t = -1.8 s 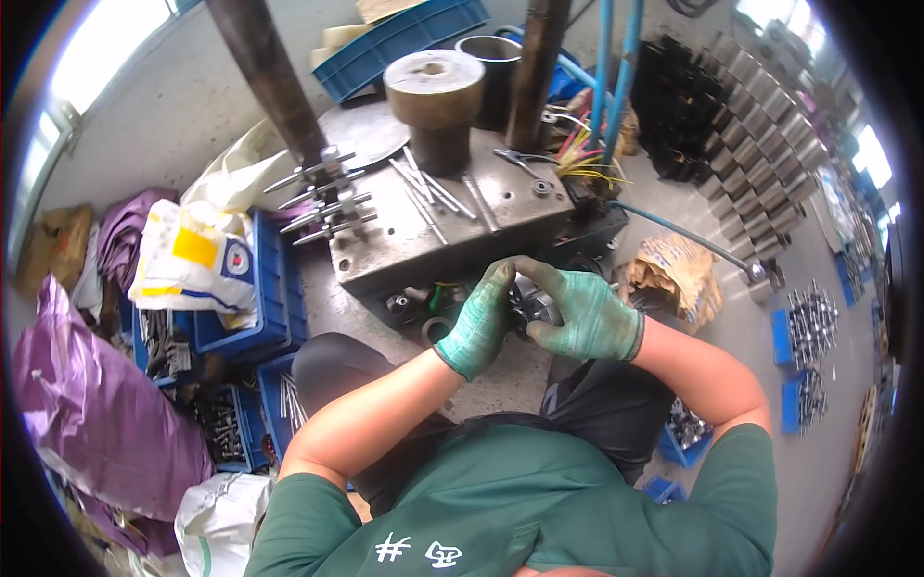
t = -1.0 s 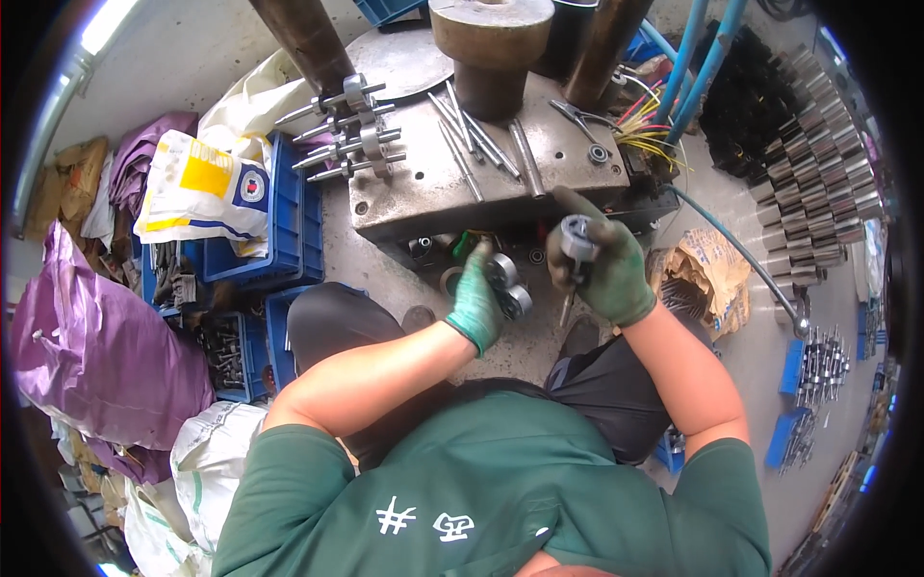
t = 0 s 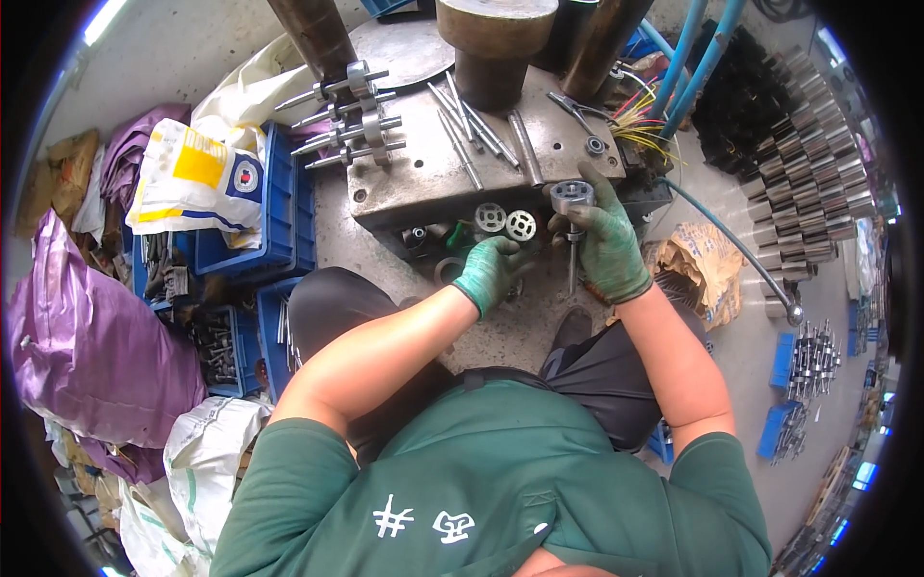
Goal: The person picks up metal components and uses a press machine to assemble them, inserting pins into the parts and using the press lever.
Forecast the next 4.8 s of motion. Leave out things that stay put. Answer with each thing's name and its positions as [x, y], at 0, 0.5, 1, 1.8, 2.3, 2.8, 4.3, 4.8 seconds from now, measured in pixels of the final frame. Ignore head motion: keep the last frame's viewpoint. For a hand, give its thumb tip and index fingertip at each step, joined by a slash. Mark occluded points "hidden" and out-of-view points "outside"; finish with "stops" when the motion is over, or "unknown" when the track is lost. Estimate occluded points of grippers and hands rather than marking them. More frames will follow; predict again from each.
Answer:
round slotted metal rotor: [572, 195] [577, 191] [572, 172] [545, 17] outside outside stops
steel shaft with bearing: [573, 255] [573, 249] [568, 228] [570, 244] [567, 222] [554, 201] outside outside
dark steel sleeve tube: [525, 147] [525, 147] [525, 147] [525, 147] [525, 147] [522, 148] outside outside
blue press lever with metal knob: [739, 242] [739, 242] [739, 242] [739, 242] [739, 242] [739, 242] [737, 174] [739, 202]
left hand: [513, 244]/[524, 239] [555, 257]/[562, 251] [572, 244]/[576, 227] [580, 272]/[585, 270] [581, 240]/[585, 241] [563, 211]/[562, 202] outside outside
right hand: [575, 210]/[576, 168] [578, 205]/[579, 172] [563, 192]/[579, 154] [545, 43]/outside outside [575, 12]/[565, 3] [787, 103]/[806, 91] [791, 169]/[793, 158]

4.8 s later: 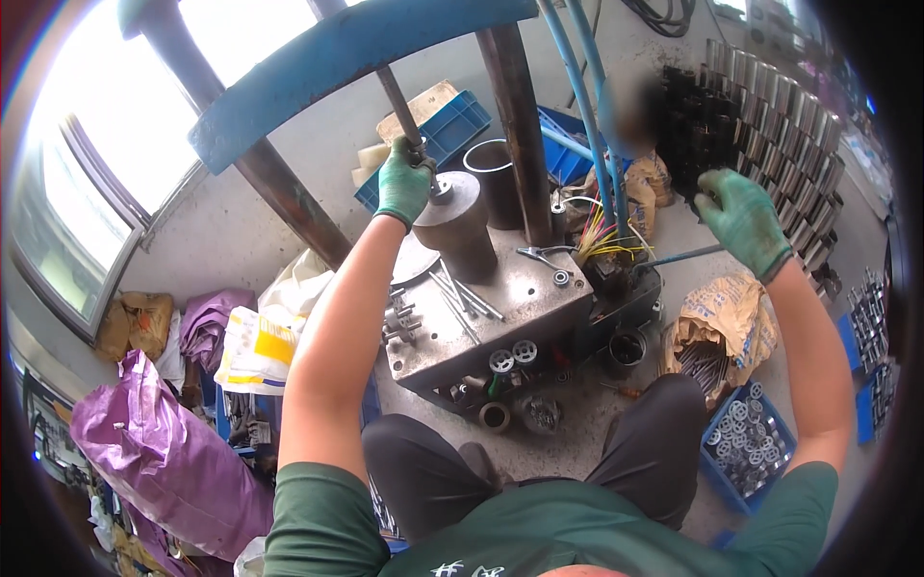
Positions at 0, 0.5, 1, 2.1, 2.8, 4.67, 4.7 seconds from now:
dark steel sleeve tube: [397, 104] [402, 106] [410, 103] [417, 115] [420, 118] [427, 133] [427, 133]
blue press lever with metal knob: [696, 252] [679, 298] [678, 317] [679, 272] [682, 319] [686, 313] [687, 313]
left hand: [429, 163]/[422, 145] [435, 161]/[437, 164] stops
right hand: [703, 196]/[705, 182] [716, 348]/[708, 331] [710, 373]/[717, 374] [730, 222]/[722, 201] [714, 391]/[716, 382] [723, 361]/[718, 355] [724, 363]/[719, 356]

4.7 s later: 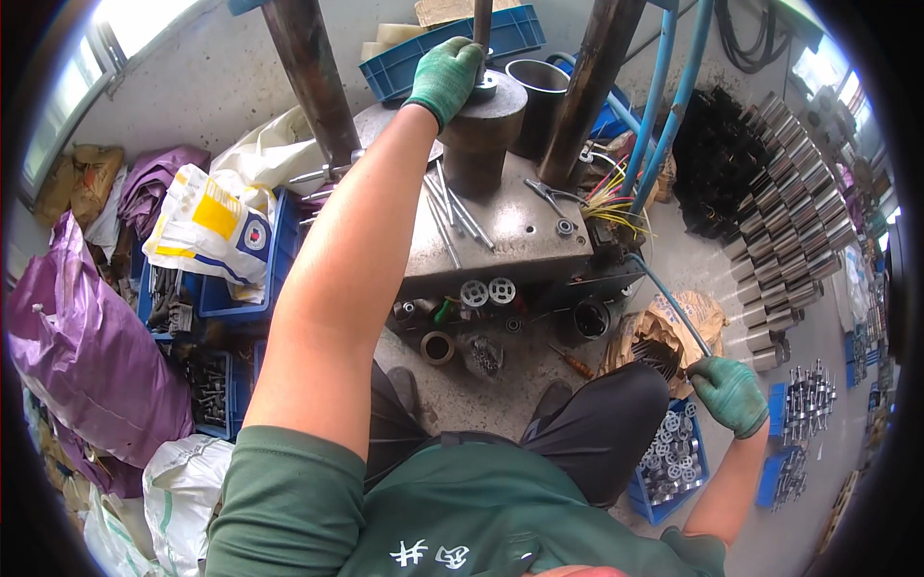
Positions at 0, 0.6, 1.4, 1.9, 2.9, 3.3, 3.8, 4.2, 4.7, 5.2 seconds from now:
round slotted metal rotor: [484, 87] [484, 87] [522, 238] [535, 312] [402, 232] [373, 227] stops
steel shaft with bearing: hidden hidden hidden [532, 304] [391, 227] [362, 226] [355, 231] stops
dark steel sleeve tube: [482, 23] [481, 23] [530, 61] [513, 223] [501, 230] stops
blue press lever with metal knob: [684, 317] [705, 285] [716, 233] [701, 299] stops
left hand: [476, 50]/[484, 56] [485, 48]/[483, 44] [506, 85]/[502, 61] [524, 257]/[541, 277] [355, 194]/[370, 203] [312, 193]/[318, 189] [462, 279]/[457, 246] [458, 258]/[450, 236] [458, 246]/[447, 223] [287, 435]/[286, 433]
right hand: [699, 379]/[695, 370] [755, 274]/[756, 258] [765, 166]/[763, 153] [714, 307]/[718, 291] [566, 280]/[562, 268] [562, 271]/[557, 258] [555, 288]/[546, 277] [545, 338]/[539, 325] [540, 325]/[529, 312] [558, 303]/[547, 293]

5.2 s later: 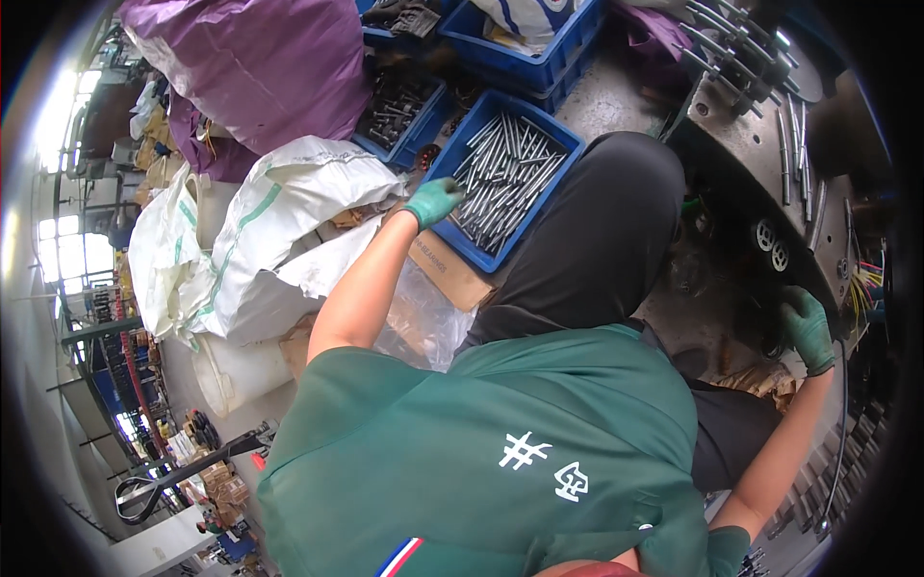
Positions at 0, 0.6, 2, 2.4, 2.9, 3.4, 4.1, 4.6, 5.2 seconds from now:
white wrapped roll of bearings: hidden hidden hidden hidden hidden [428, 162] [651, 128] [810, 145] [801, 146]
stack of steel bearings: hidden hidden hidden hidden hidden hidden [830, 245] [834, 262] [805, 286]
translucent plastic wrapper: hidden hidden hidden hidden hidden hidden [831, 243] [837, 259] [805, 286]
left hand: [461, 194]/[459, 191] [425, 289]/[428, 289] [447, 316]/[445, 300] [419, 338]/[413, 319] [441, 314]/[438, 305] [420, 178]/[435, 150] [792, 171]/[821, 174] [821, 175]/[839, 164] [829, 264]/[818, 263]
right hand: [787, 309]/[784, 290] [785, 310]/[781, 295] [779, 317]/[781, 304] [780, 327]/[781, 314] [773, 321]/[773, 306] [762, 311]/[762, 281] [816, 245]/[814, 232] [821, 256]/[819, 246] [781, 299]/[777, 269]

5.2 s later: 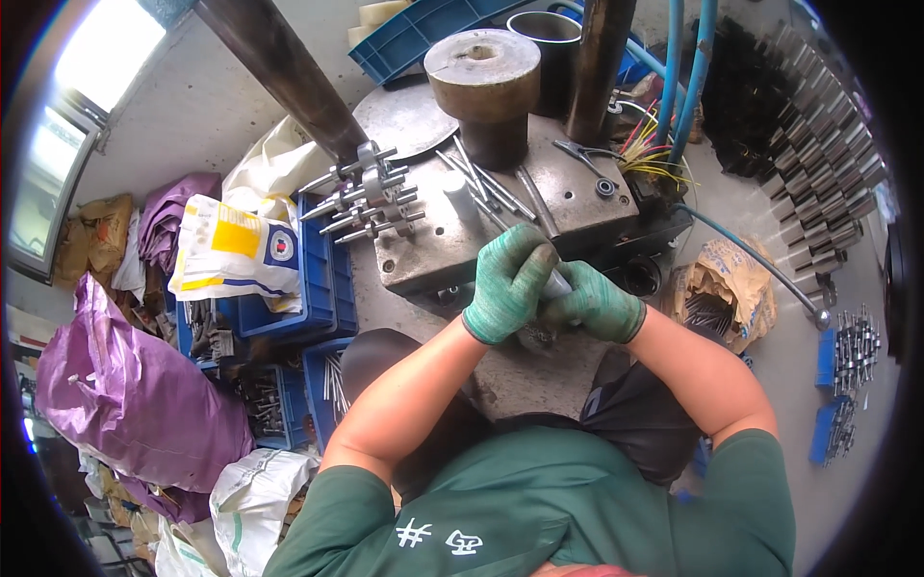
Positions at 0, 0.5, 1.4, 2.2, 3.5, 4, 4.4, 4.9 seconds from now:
stack of steel bearings: [556, 284] [565, 212] [579, 152] hidden hidden [574, 175] [575, 168] [579, 165]
translucent plastic wrapper: [556, 284] [569, 209] [585, 148] [540, 224] hidden hidden hidden hidden
plain steel shaft: hidden hidden hidden hidden hidden hidden [483, 202] [496, 244]
left hand: [550, 248]/[549, 254] [501, 203]/[518, 216] [495, 216]/[523, 219] [511, 217]/[509, 211] [53, 322]/[40, 330] [510, 295]/[510, 271] [516, 254]/[507, 236] [507, 272]/[504, 255]
right hand: [546, 322]/[528, 303] [586, 183]/[577, 185] [598, 151]/[609, 110] [552, 225]/[544, 204] [581, 211]/[562, 182] [587, 162]/[585, 144] [585, 166]/[580, 142] [612, 159]/[610, 142]

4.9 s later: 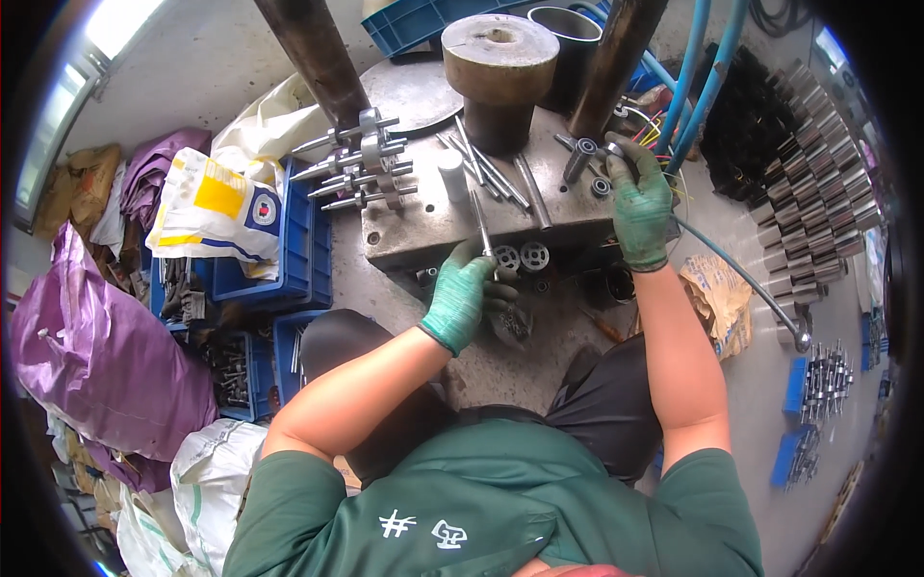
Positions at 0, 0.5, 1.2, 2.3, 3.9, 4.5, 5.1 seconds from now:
round slotted metal rotor: [505, 260] [505, 260] [505, 260] [505, 260] [559, 285] [541, 289] [492, 271]
round slotted metal rotor: [534, 255] [534, 255] [534, 255] hidden [594, 280] [590, 293] [532, 39]
plain steel shaft: [482, 229] [561, 264] [567, 259] [564, 228] [507, 255] [521, 216] [505, 194]
small steel ball bearing: [614, 151] [571, 211] [579, 227] [557, 240] [505, 248] [521, 228] [504, 208]
left hand: [492, 258]/[489, 241] [552, 307]/[560, 295] [555, 291]/[560, 283] [548, 274]/[559, 262] [520, 275]/[527, 270] [524, 282]/[547, 246] [501, 249]/[528, 219]
right hand: [612, 158]/[612, 142] [580, 222]/[570, 196] [586, 213]/[566, 208] [572, 227]/[539, 220] [586, 287]/[589, 276] [620, 273]/[570, 278] [542, 62]/[541, 40]

